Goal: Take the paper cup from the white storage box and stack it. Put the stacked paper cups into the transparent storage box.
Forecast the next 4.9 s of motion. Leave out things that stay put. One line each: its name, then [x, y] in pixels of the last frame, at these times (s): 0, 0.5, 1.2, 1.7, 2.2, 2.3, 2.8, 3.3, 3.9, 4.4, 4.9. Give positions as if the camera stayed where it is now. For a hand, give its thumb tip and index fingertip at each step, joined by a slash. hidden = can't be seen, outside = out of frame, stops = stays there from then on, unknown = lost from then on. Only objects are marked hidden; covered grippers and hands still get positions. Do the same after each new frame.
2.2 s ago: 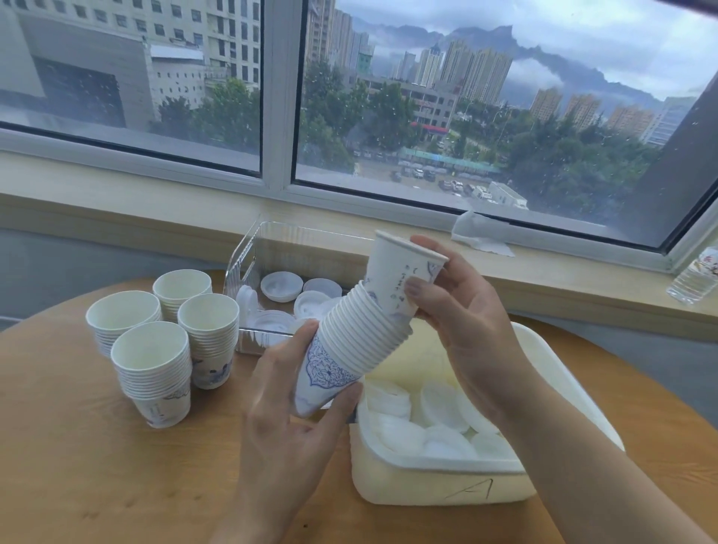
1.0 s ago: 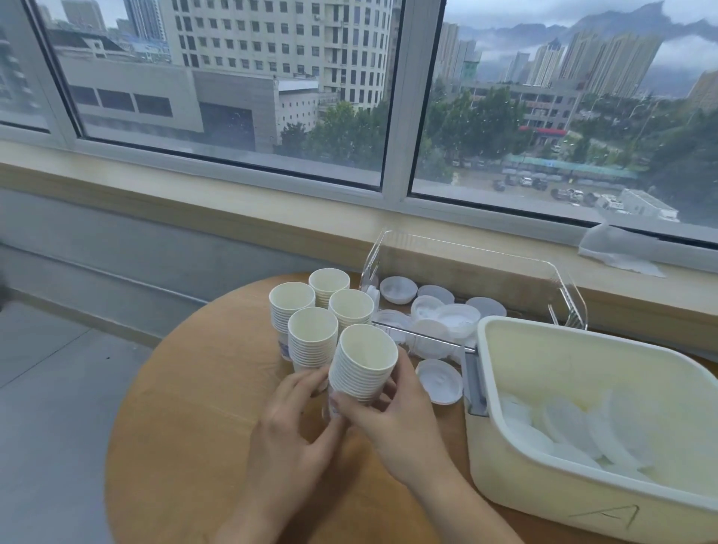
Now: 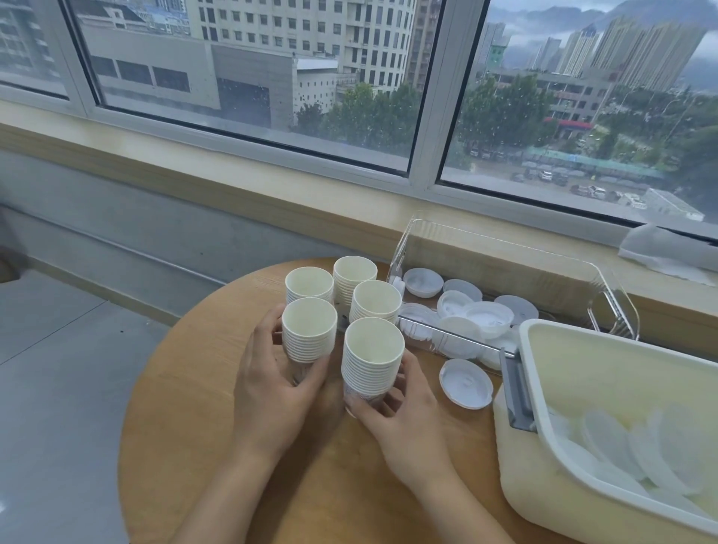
stack of paper cups: [371, 361] [355, 364] stops
stack of paper cups: [309, 337] [307, 339] [329, 319] stops
white storage box marked A: [623, 437] [623, 437] [623, 437] outside outside outside outside [712, 391] [672, 350] [672, 348] [697, 357]
left hand: [329, 359]/[287, 309] [318, 352]/[270, 288] [620, 443]/[581, 361] [635, 508]/[650, 411] outside/[685, 417] outside/[696, 412] outside/[687, 358] outside/[673, 307] [657, 346]/[621, 289] [657, 352]/[622, 288] [583, 336]/[544, 292]
right hand: [346, 402]/[377, 350] [351, 406]/[400, 324] outside outside/[645, 460] outside outside outside outside outside outside [660, 319]/[653, 309]

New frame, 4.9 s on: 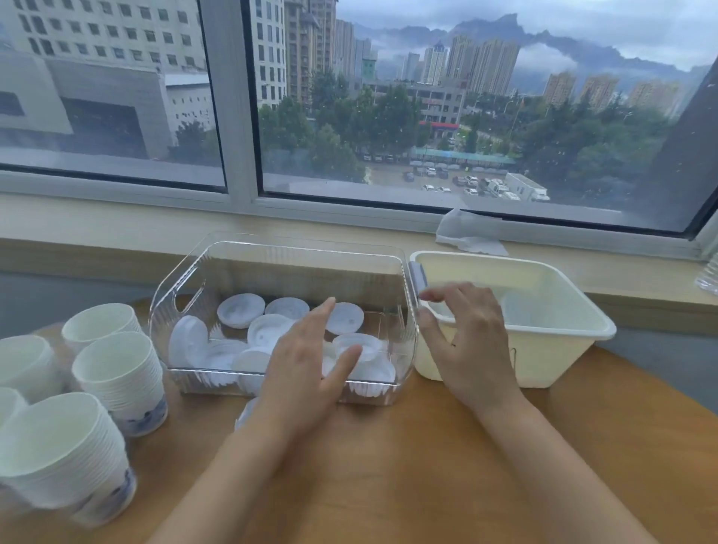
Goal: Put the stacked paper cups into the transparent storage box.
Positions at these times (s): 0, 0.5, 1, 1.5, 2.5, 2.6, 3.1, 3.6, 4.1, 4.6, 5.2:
stack of white lids: [298, 339] [298, 339] [282, 337] [282, 321] [229, 323] [229, 323] [229, 323] [229, 323] [260, 347] [277, 331] [325, 338]
short stack of white lids: [188, 345] [188, 345] [188, 345] [188, 345] [188, 345] [188, 345] [188, 345] hidden hidden hidden [208, 337]
left hand: [360, 344]/[333, 300] [259, 351]/[250, 334] [250, 355]/[255, 342] [249, 351]/[255, 334] [247, 353]/[241, 337] [247, 352]/[237, 327] [246, 352]/[234, 331] [246, 354]/[235, 338] [246, 354]/[239, 339] [246, 355]/[239, 340] [247, 355]/[245, 339]
right hand: [425, 309]/[422, 300] [268, 334]/[296, 289] [261, 356]/[272, 321] [275, 356]/[283, 334] [335, 306]/[345, 274] [305, 304]/[314, 274] [241, 316]/[249, 286] [252, 331]/[268, 332] [298, 369]/[281, 326] [318, 332]/[294, 299] [291, 332]/[285, 296]

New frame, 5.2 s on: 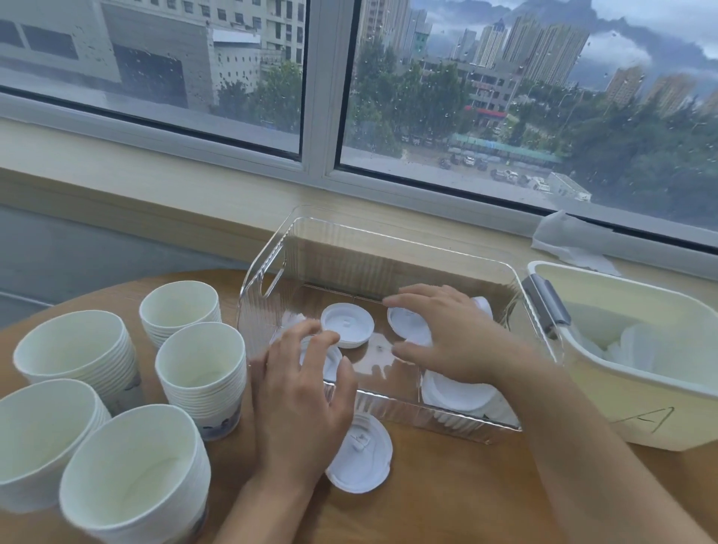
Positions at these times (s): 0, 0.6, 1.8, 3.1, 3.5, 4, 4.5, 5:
stack of paper cups: [139, 477] [139, 477] [136, 486] [230, 377] [226, 377] [220, 374] [194, 373] [222, 376]
stack of paper cups: [205, 379] [205, 379] [233, 381] [313, 301] [302, 276] [302, 264] [271, 262] [271, 262]
stack of white lids: [441, 361] [468, 368] stops
short stack of white lids: [292, 332] [347, 373] [362, 375] stops
left hand: [338, 362]/[334, 341] [333, 423]/[319, 367] outside/[121, 498] [278, 413]/[242, 360] [278, 412]/[247, 368] [279, 409]/[239, 353] [288, 401]/[232, 341] [277, 397]/[239, 326]
right hand: [389, 342]/[380, 295] [367, 368]/[335, 358] [223, 421]/[263, 397] [309, 300]/[336, 249] [301, 277]/[337, 232] [303, 270]/[337, 227] [311, 253]/[329, 233] [283, 388]/[317, 307]

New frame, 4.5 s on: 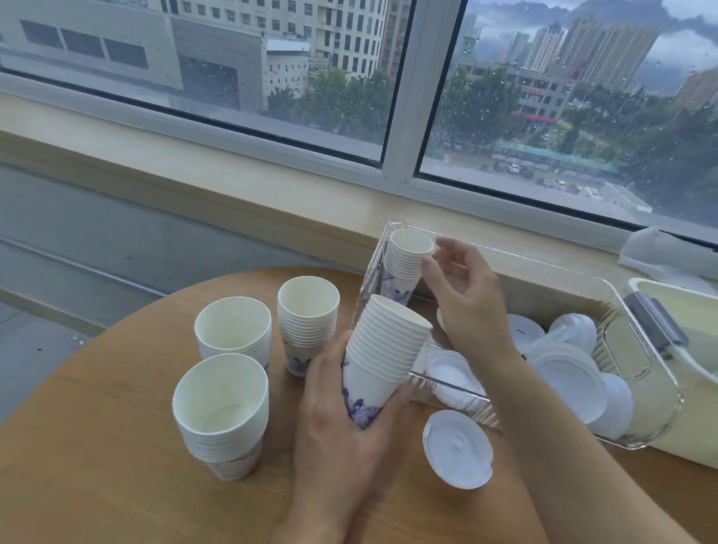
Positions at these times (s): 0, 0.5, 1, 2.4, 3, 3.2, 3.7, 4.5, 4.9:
stack of paper cups: [379, 359] [416, 357] [480, 283] [448, 276] [455, 260] stops
stack of paper cups: [223, 416] [223, 416] [223, 416] [223, 416] [223, 416] [223, 416] [223, 416] [249, 423] [275, 422]
stack of paper cups: [307, 322] [307, 322] [307, 322] [307, 322] [307, 322] [307, 322] [305, 331] [330, 410] [346, 399]
left hand: [416, 394]/[360, 334] [413, 389]/[372, 321] [391, 382]/[365, 326] [397, 385]/[349, 323] [386, 406]/[359, 351] [370, 452]/[359, 408] [269, 442]/[161, 404] [290, 450]/[225, 395] [309, 456]/[254, 393]
right hand: [425, 259]/[436, 240] [420, 381]/[440, 309] [471, 296]/[523, 245] [434, 283]/[477, 241] [382, 292]/[393, 249] [329, 330]/[333, 280] [327, 326]/[323, 324] [350, 399]/[350, 384] [328, 437]/[352, 351]

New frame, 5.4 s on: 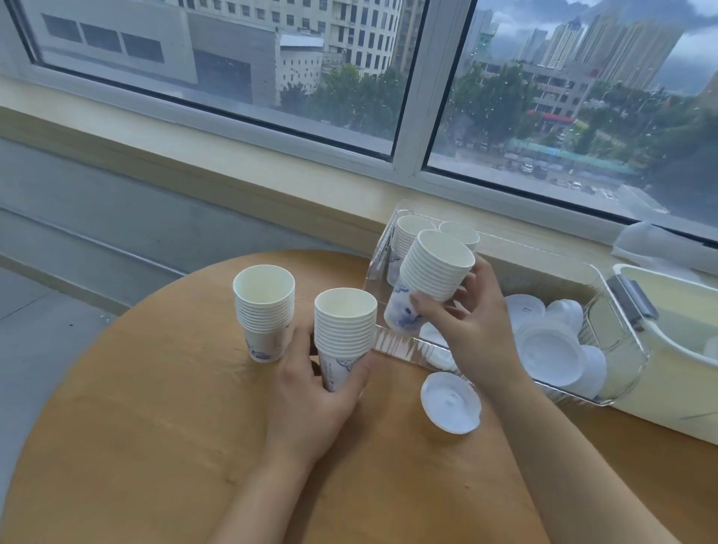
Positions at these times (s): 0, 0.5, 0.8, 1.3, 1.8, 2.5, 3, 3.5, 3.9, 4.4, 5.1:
stack of paper cups: [344, 334] [360, 323] [362, 324] [370, 326] [402, 333] [457, 273] [448, 285] stops
stack of paper cups: [427, 280] [408, 265] stops
stack of paper cups: [265, 312] [265, 312] [265, 312] [265, 312] [265, 312] [265, 312] [265, 312] [265, 312] [265, 312] [273, 316] [321, 310]
left hand: [371, 360]/[340, 331] [382, 347]/[352, 317] [383, 345]/[354, 313] [394, 350]/[353, 306] [408, 362]/[377, 308] [386, 361]/[358, 302] [390, 363]/[357, 298] [388, 363]/[357, 298] [384, 362]/[354, 298] [297, 333]/[231, 290] [341, 340]/[301, 307]
right hand: [414, 296]/[449, 253] [388, 278]/[421, 243] [386, 281]/[418, 250] [415, 273]/[430, 253] [391, 358]/[422, 289] [440, 280]/[485, 240] [431, 288]/[472, 252] [427, 294]/[465, 255] [432, 305]/[471, 265] [449, 395]/[455, 353] [464, 393]/[473, 354]

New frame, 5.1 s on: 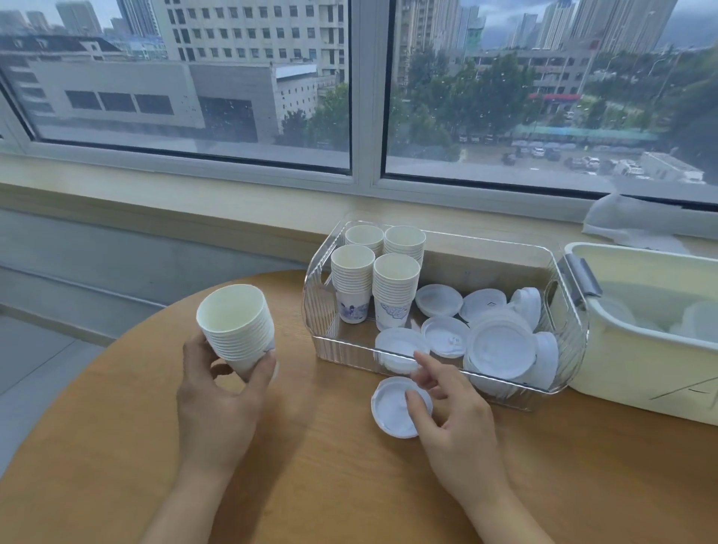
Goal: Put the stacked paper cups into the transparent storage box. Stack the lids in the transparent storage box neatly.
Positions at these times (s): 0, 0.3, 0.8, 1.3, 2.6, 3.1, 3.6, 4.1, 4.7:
stack of paper cups: [240, 331] [310, 298] [343, 284] [345, 305] stops
white plastic lid: [399, 407] [399, 407] [399, 407] [399, 407] [379, 384] [385, 407] [396, 409] [386, 380] [366, 370]
left hand: [276, 357]/[232, 330] [346, 328]/[302, 280] [364, 313]/[331, 257] [358, 327]/[331, 290] [359, 375]/[348, 353] [365, 383]/[363, 370] [371, 389]/[372, 378] [388, 398]/[384, 343] [368, 375]/[366, 334]
right hand: [410, 395]/[412, 354] [413, 393]/[413, 356] [410, 396]/[411, 357] [410, 399]/[410, 360] [396, 406]/[392, 406] [399, 401]/[393, 387] [418, 398]/[405, 375] [402, 399]/[400, 359] [441, 348]/[433, 336]

